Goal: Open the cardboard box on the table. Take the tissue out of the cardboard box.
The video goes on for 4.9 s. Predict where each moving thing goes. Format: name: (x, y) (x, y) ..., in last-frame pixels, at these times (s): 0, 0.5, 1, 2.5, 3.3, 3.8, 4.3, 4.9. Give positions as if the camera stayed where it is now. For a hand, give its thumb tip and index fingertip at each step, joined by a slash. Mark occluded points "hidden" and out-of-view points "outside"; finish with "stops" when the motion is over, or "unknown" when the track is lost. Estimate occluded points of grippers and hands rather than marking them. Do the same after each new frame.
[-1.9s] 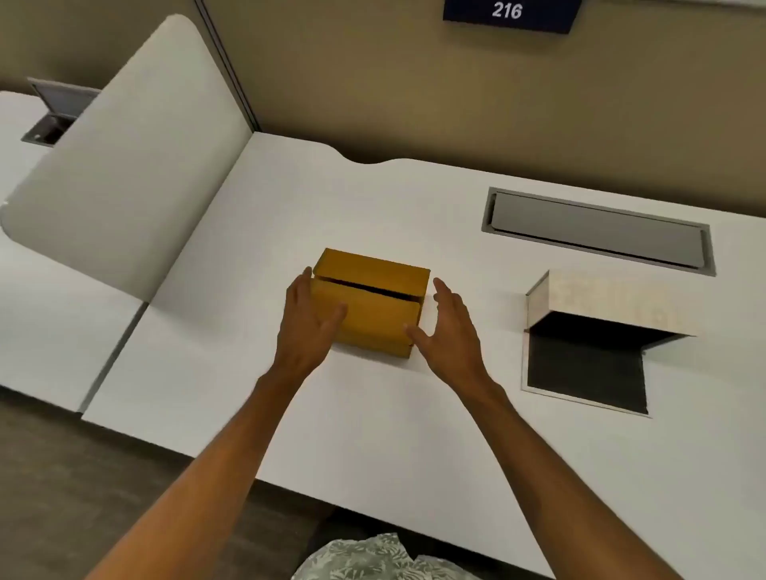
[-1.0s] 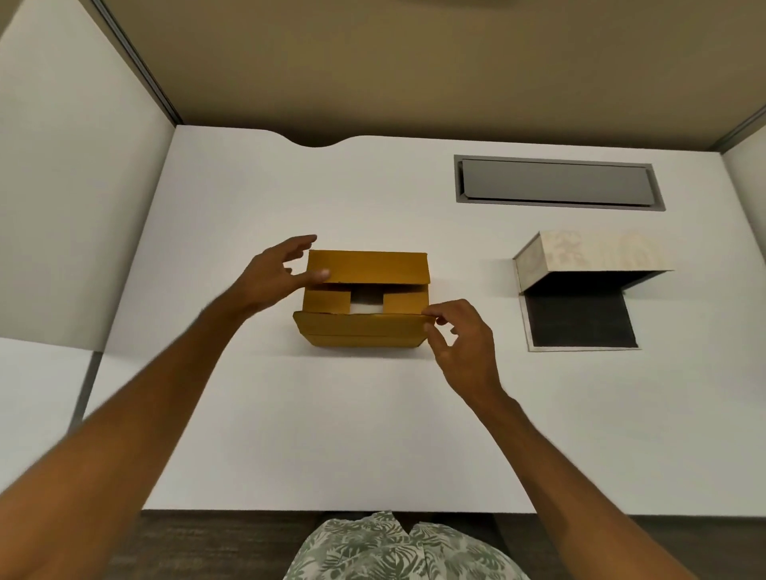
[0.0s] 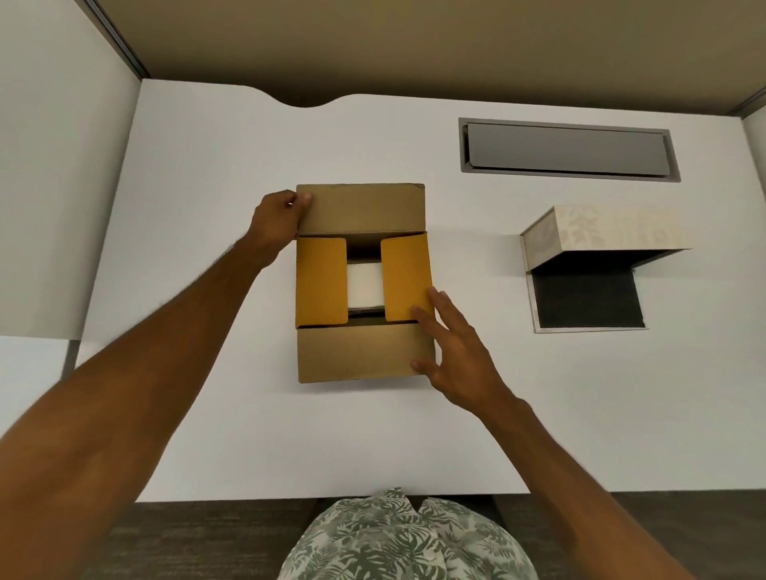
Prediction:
left hand: (307, 190)/(308, 208) (313, 195)/(290, 192) (360, 291)/(299, 232) (306, 299)/(288, 277) (341, 312)/(345, 253) (345, 302)/(338, 248) (324, 293)/(300, 243) (301, 280)/(294, 245)
right hand: (413, 362)/(419, 303) (411, 362)/(417, 307) (365, 298)/(412, 255) (429, 297)/(440, 280) (365, 311)/(371, 263) (373, 309)/(376, 264) stops

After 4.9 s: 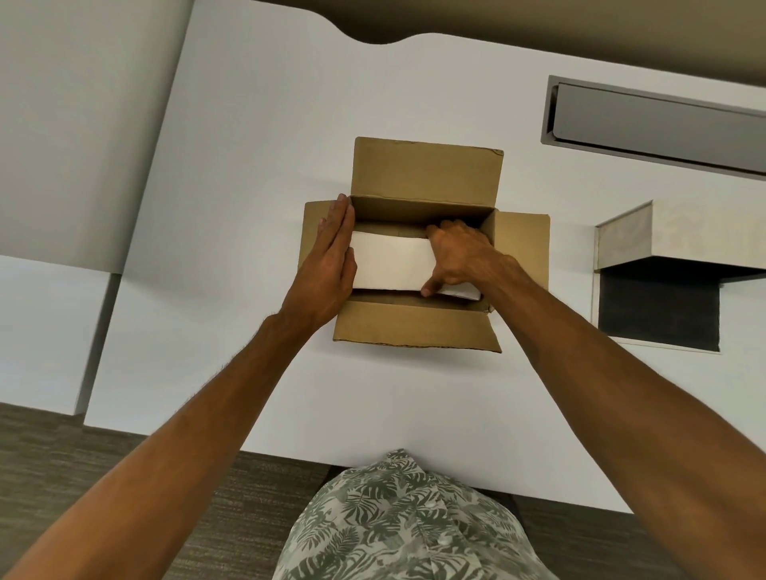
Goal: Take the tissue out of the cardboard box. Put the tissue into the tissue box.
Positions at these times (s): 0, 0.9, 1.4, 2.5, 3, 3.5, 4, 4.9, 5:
stack of white tissues: (412, 263) (408, 263) (409, 246) (448, 261) (611, 288) outside (721, 409) (732, 348) (727, 340)
left hand: (350, 248)/(348, 208) (352, 253)/(348, 210) (355, 252)/(348, 207) (390, 269)/(392, 222) (525, 298)/(525, 232) outside/(678, 324) (680, 412)/(626, 346) (682, 340)/(663, 334) (676, 335)/(661, 329)
right hand: (421, 292)/(430, 239) (423, 279)/(432, 233) (430, 283)/(429, 236) (498, 299)/(503, 232) (697, 318)/(694, 271) outside outside outside outside

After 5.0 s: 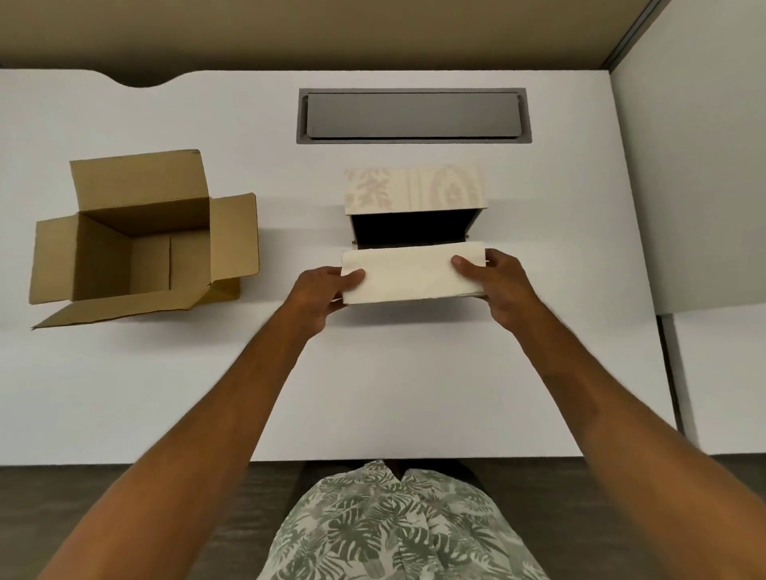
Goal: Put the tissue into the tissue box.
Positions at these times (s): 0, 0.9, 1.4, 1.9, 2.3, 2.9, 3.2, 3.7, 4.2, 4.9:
stack of white tissues: (413, 274) (414, 316) (411, 318) (416, 285) (418, 257) stops
left hand: (363, 277)/(356, 274) (371, 336)/(363, 303) (370, 339)/(361, 309) (368, 287)/(361, 281) (380, 254)/(368, 254) (376, 252)/(363, 255) (376, 251)/(366, 262) (376, 249)/(358, 252) (376, 251)/(351, 251) (373, 293)/(379, 266)
right hand: (452, 262)/(460, 255) (454, 338)/(457, 299) (453, 339)/(459, 304) (465, 280)/(468, 273) (461, 248)/(466, 246) (454, 246)/(459, 248) (456, 242)/(467, 244) (458, 245)/(465, 249) (457, 244)/(467, 250) (503, 207)/(507, 200)

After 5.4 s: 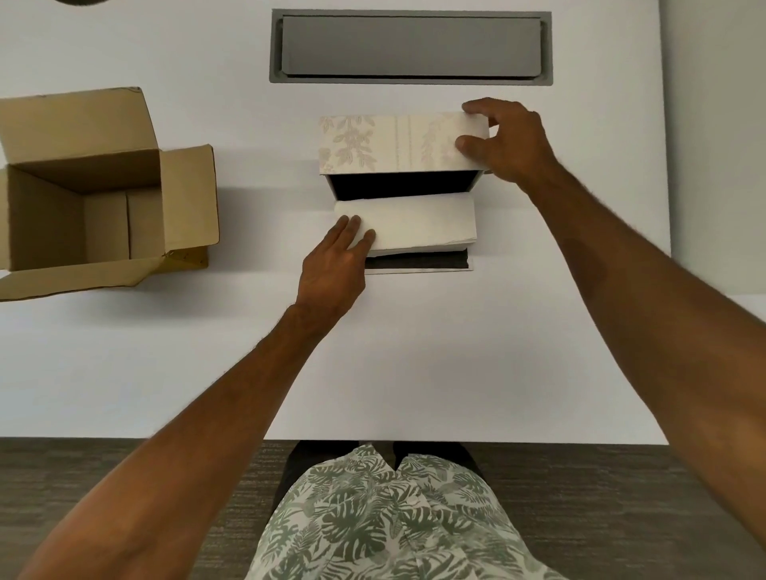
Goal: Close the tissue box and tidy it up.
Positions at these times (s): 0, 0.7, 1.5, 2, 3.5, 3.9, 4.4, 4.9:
stack of white tissues: (406, 224) (406, 224) (402, 233) (403, 234) (401, 254) hidden hidden hidden
cream patterned tissue box: (405, 175) (404, 184) (404, 197) (403, 197) (404, 208) (404, 210) (405, 214) (406, 223)
left hand: (358, 264)/(365, 232) (361, 262)/(365, 228) (366, 244)/(330, 233) (398, 294)/(404, 247) (307, 237)/(333, 247) (311, 217)/(338, 244) (322, 238)/(336, 241) (326, 256)/(340, 250)
right hand: (460, 138)/(470, 104) (465, 171)/(476, 135) (468, 187)/(478, 151) (464, 187)/(477, 151) (467, 222)/(480, 188) (465, 236)/(484, 199) (461, 248)/(479, 211) (453, 265)/(485, 219)

